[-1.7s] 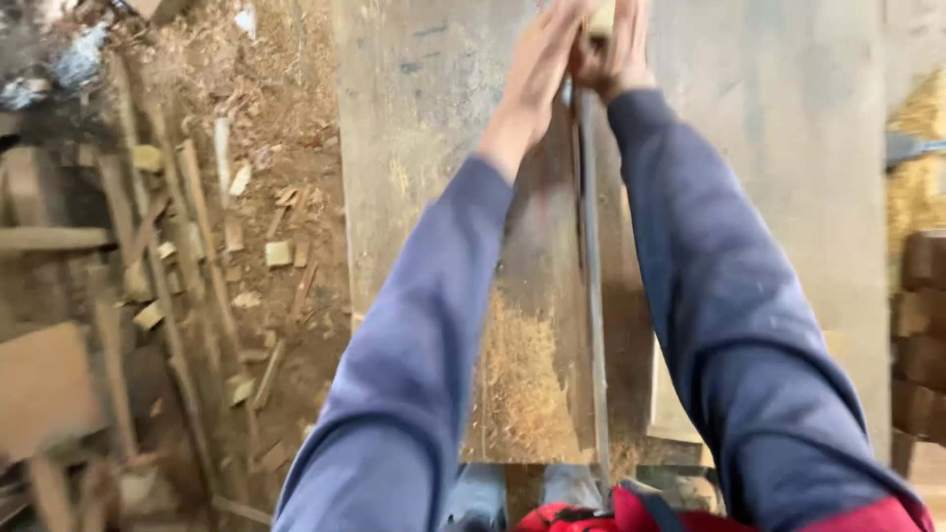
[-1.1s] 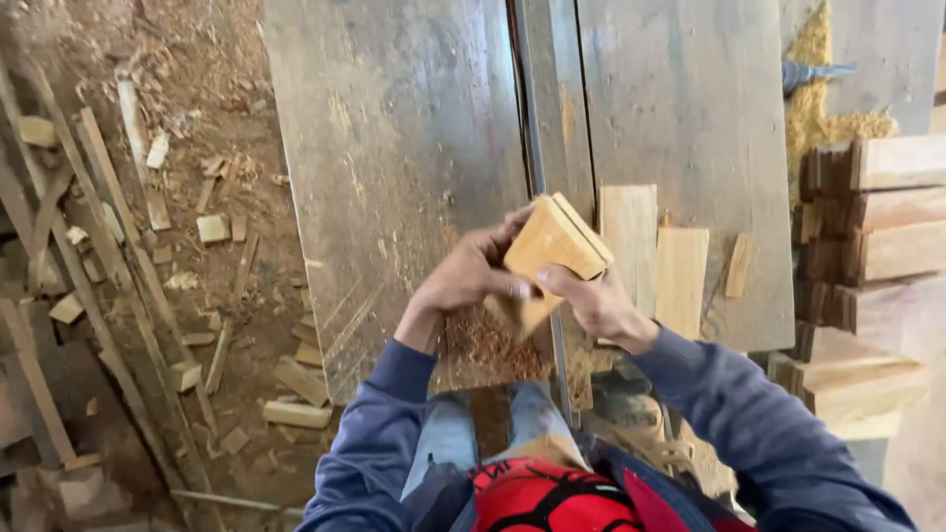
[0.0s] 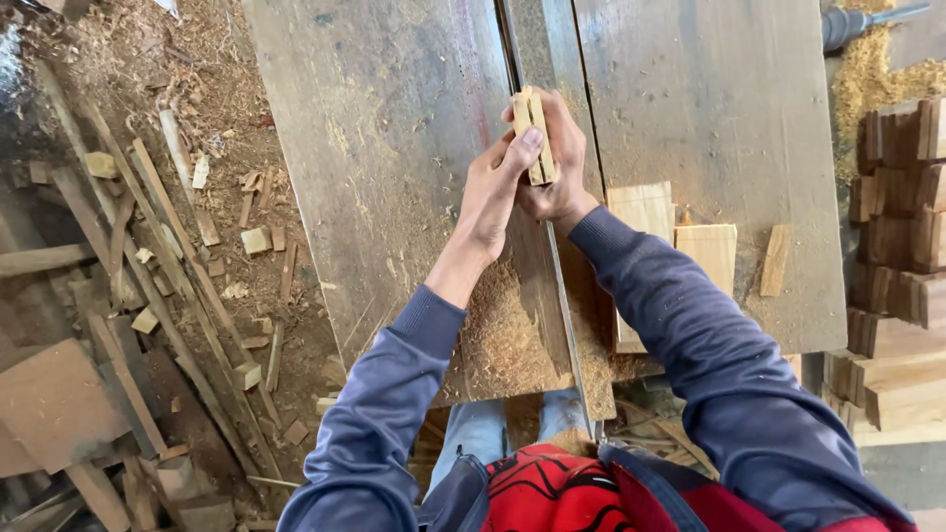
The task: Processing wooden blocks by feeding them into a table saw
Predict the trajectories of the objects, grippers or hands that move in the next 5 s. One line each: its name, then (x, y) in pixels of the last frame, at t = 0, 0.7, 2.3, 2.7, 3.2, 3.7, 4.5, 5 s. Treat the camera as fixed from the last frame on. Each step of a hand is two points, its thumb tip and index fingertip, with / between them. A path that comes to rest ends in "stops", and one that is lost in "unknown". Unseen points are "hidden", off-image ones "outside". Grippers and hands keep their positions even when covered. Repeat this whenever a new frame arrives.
pale wooden block: (532, 136) (513, 72) hidden (802, 162) (928, 504) (897, 411) (913, 433) (909, 424)
left hand: (536, 141)/(552, 139) (511, 69)/(535, 86) (429, 1)/outside (708, 261)/(678, 176) outside/(799, 474) (776, 510)/(775, 444) (748, 492)/(731, 429) (709, 499)/(697, 459)
right hand: (520, 157)/(514, 118) (490, 98)/(486, 57) outside (854, 172)/(799, 87) outside (903, 417)/(943, 444) (868, 398)/(928, 387) (834, 371)/(864, 373)

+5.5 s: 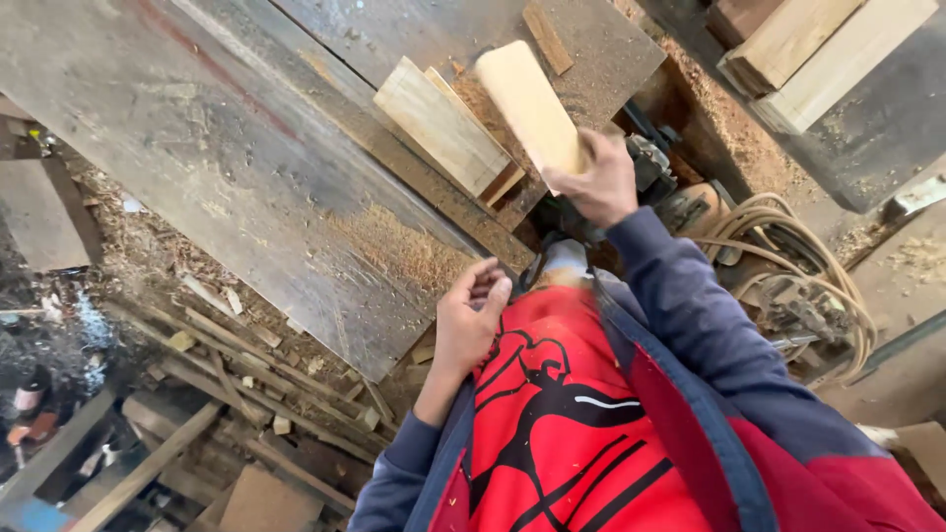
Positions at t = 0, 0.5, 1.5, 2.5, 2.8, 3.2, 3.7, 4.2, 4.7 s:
golden tan wooden block: (529, 111) (438, 241) (345, 363) (310, 339) (324, 359) (364, 280) (322, 174) (250, 119) (222, 90)
left hand: (506, 284)/(495, 261) (439, 282)/(437, 257) (388, 499)/(303, 424) (306, 426)/(316, 397) (340, 445)/(325, 426) (343, 392)/(320, 358) (270, 197)/(292, 168) (198, 143)/(252, 125) (170, 107)/(223, 99)
right hand: (545, 175)/(576, 133) (523, 256)/(494, 278) (358, 360)/(327, 321) (224, 396)/(202, 367) (240, 433)/(230, 354) (335, 344)/(299, 241) (307, 221)/(275, 154) (218, 154)/(188, 121) (189, 123)/(149, 82)

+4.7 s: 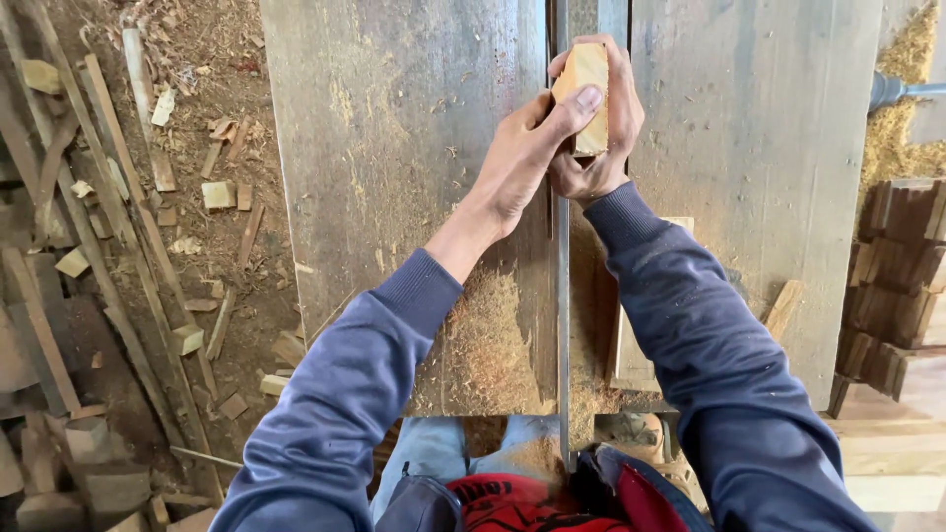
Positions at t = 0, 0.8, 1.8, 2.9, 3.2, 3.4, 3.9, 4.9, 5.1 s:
golden tan wooden block: (585, 98) (580, 15) outside (590, 330) (589, 243) (585, 162) (577, 102) (578, 36) (580, 15)
left hand: (590, 100)/(592, 118) (585, 30)/(581, 71) outside (576, 314)/(551, 247) (585, 231)/(568, 185) (574, 157)/(584, 157) (576, 111)/(587, 97) (576, 53)/(589, 68) (578, 36)/(588, 57)
right hand: (565, 123)/(593, 42) (558, 61)/outside outside (538, 310)/(567, 232) (532, 251)/(570, 158) (559, 172)/(569, 100) (558, 128)/(582, 41) (553, 77)/outside (558, 54)/outside

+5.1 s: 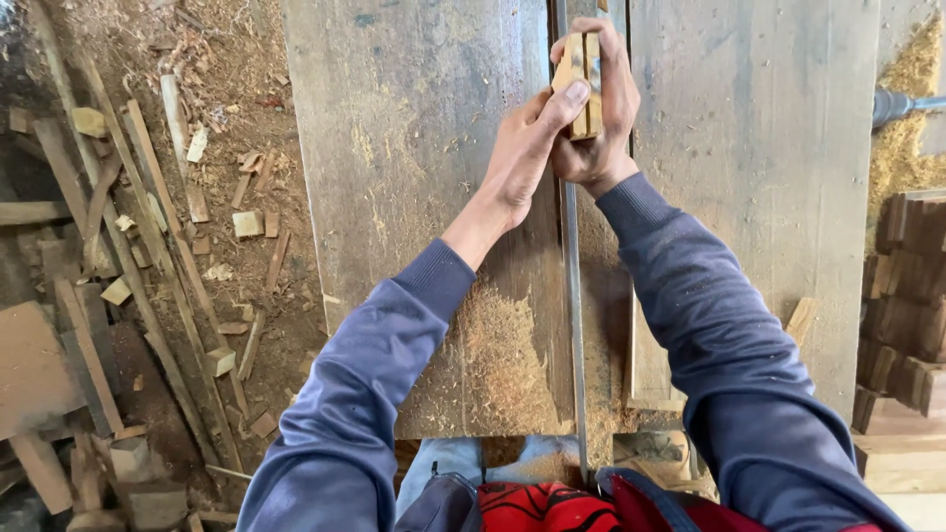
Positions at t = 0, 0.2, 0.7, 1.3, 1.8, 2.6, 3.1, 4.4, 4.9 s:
golden tan wooden block: (579, 86) (577, 63) outside outside outside outside stops
whitish wooden block: (650, 366) (650, 366) (650, 366) (650, 366) (650, 366) (773, 386) outside (585, 403) (557, 278)
left hand: (580, 94)/(592, 103) (579, 71)/(594, 84) outside (813, 498)/(805, 440) outside/(771, 506) (721, 394)/(671, 350) outside/(775, 522) (579, 313)/(597, 287) (567, 231)/(593, 226)
right hand: (564, 109)/(587, 28) (562, 85)/(589, 2) outside outside outside (863, 508)/outside outside/(870, 485) (571, 327)/(569, 271) (558, 245)/(563, 186)

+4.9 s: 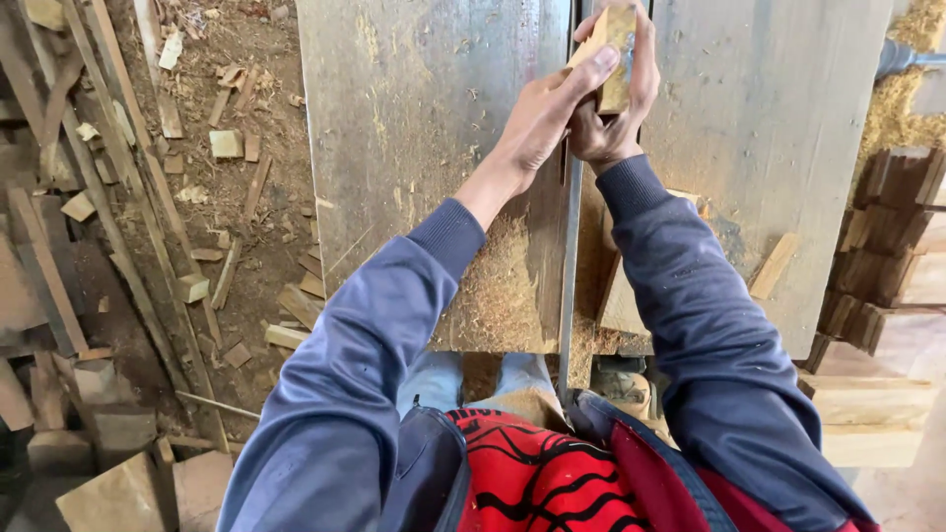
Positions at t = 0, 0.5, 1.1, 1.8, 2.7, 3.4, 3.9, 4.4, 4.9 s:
whitish wooden block: (610, 56) (614, 21) outside outside (549, 234) (587, 172) (604, 74) (608, 34) (609, 6)
left hand: (604, 63)/(619, 91) (610, 14)/(620, 54) outside/(628, 11) outside (542, 248)/(562, 194) (637, 206)/(608, 188) (626, 87)/(596, 126) (630, 39)/(601, 85) (630, 9)/(603, 59)
right hand: (593, 78)/(603, 15) (595, 21)/outside outside outside (606, 340)/(642, 137) (562, 190)/(595, 126) (595, 96)/(607, 27) (596, 44)/outside (601, 18)/outside

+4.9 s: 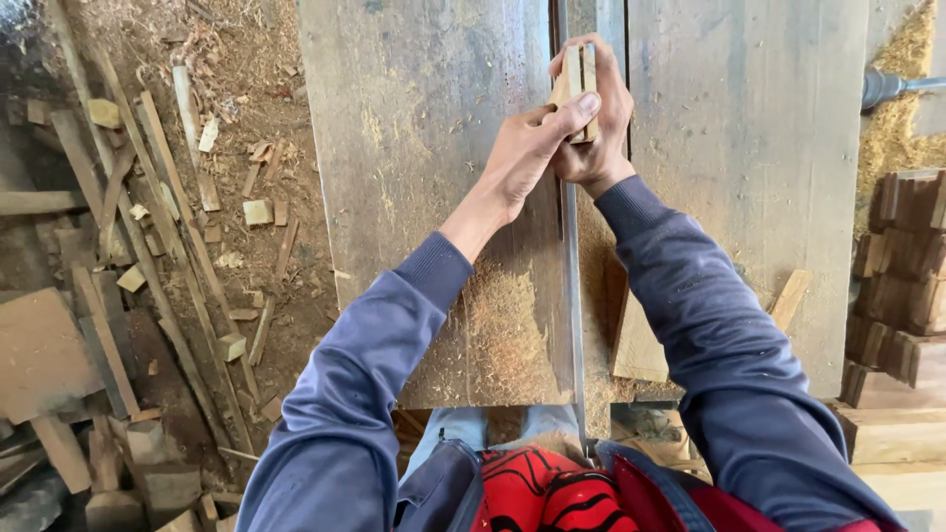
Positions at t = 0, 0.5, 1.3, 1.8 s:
whitish wooden block: (578, 92) (576, 72) outside hidden
left hand: (588, 107)/(574, 142) (588, 84)/(572, 127) (592, 8)/(585, 63) (697, 67)/outside
right hand: (560, 121)/(561, 64) (557, 91)/(562, 45) (565, 13)/outside unknown

